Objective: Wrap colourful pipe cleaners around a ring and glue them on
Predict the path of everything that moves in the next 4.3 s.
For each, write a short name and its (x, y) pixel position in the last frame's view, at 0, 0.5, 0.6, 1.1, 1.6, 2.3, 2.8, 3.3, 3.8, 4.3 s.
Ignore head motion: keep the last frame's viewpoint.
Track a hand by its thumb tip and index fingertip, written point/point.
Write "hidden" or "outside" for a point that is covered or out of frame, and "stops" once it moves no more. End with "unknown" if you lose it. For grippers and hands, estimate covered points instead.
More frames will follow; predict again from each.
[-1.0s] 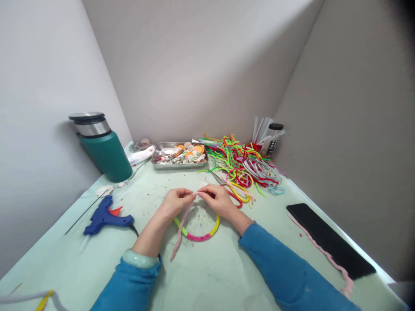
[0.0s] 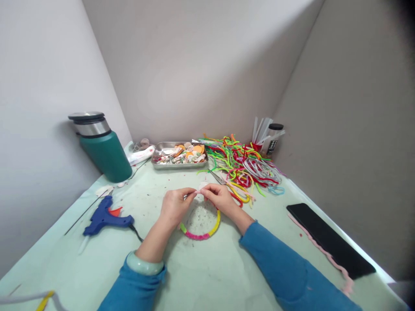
pale pink pipe cleaner: (194, 194) (194, 192) (181, 171) (178, 191) (181, 192) (177, 201) (177, 197) (177, 199) (188, 215) (185, 224)
left hand: (195, 193)/(197, 192) (192, 193)/(198, 188) (193, 194)/(198, 189) (195, 189)/(195, 202) (197, 192)/(195, 195) (196, 195)/(196, 197) (197, 196)/(195, 196) (197, 191)/(195, 198) (199, 191)/(193, 204) (201, 198)/(197, 202)

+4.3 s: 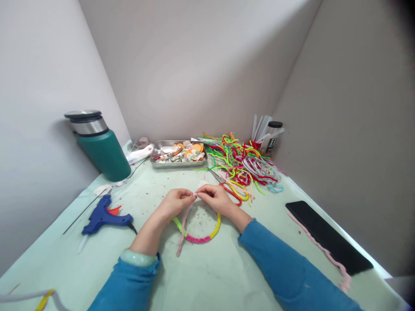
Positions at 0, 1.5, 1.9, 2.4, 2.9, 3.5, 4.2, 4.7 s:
pale pink pipe cleaner: (184, 222) (177, 187) (178, 189) (178, 184) (178, 183) (178, 181) (176, 191) (175, 197)
left hand: (200, 196)/(196, 200) (196, 193)/(194, 190) (194, 189)/(195, 197) (197, 190)/(194, 195) (197, 192)/(193, 200) (197, 193)/(195, 196) (195, 192)/(195, 195) (193, 188)/(193, 200)

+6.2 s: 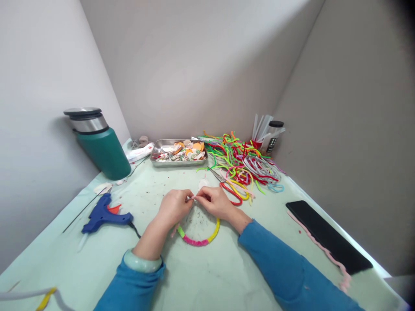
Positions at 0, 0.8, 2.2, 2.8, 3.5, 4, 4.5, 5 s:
pale pink pipe cleaner: (191, 199) (190, 194) (180, 184) (181, 183) (186, 189) (183, 186) (181, 182) (180, 198)
left hand: (192, 198)/(193, 199) (191, 194)/(193, 189) (193, 193)/(191, 188) (186, 189)/(190, 186) (182, 181)/(189, 186) (196, 193)/(195, 193) (198, 196)/(196, 192) (198, 193)/(198, 194)

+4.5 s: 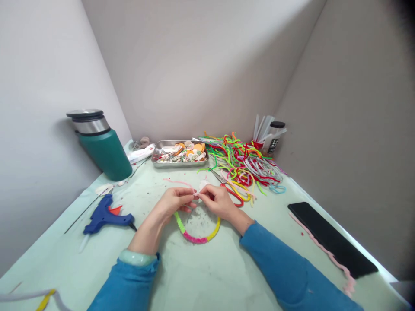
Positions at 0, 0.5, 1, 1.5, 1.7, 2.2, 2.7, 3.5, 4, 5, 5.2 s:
pale pink pipe cleaner: (182, 182) (181, 198) (181, 195) (181, 192) (180, 193) (184, 216) (183, 215) (190, 194) (191, 196) (182, 185) (182, 185)
left hand: (199, 197)/(197, 193) (199, 194)/(198, 195) (197, 195)/(195, 196) (194, 188)/(196, 194) (194, 189)/(196, 201) (200, 197)/(195, 202) (198, 197)/(195, 201) (196, 196)/(195, 190) (193, 185)/(196, 200) (199, 196)/(195, 194) (200, 197)/(195, 195)

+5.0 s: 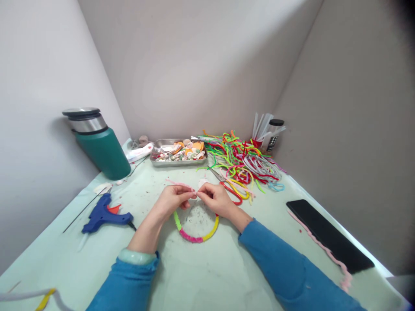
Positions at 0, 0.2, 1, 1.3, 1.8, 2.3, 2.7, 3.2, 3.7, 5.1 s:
pale pink pipe cleaner: (181, 183) (181, 183) (182, 190) (183, 195) (182, 197) (184, 210) (193, 195) (188, 178) (185, 183) (189, 180)
left hand: (198, 194)/(194, 193) (199, 195)/(195, 193) (196, 194)/(193, 193) (195, 192)/(193, 196) (193, 186)/(196, 198) (199, 194)/(194, 199) (196, 192)/(196, 198) (194, 192)/(193, 191) (192, 184)/(190, 193) (197, 194)/(192, 193)

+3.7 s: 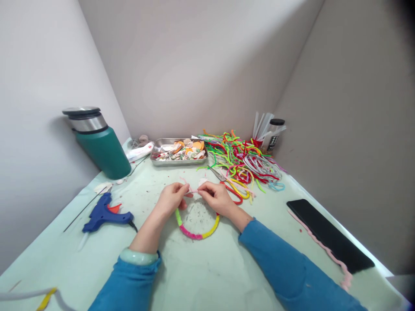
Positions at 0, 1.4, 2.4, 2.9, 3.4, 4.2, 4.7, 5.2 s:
pale pink pipe cleaner: (185, 182) (189, 179) (188, 186) (189, 209) (193, 192) (190, 182) stops
left hand: (192, 184)/(190, 192) (197, 193)/(193, 192) (191, 183)/(192, 199) (197, 194)/(193, 198) (193, 194)/(194, 195) (193, 192)/(192, 189) (196, 192)/(192, 186) (197, 194)/(194, 193)

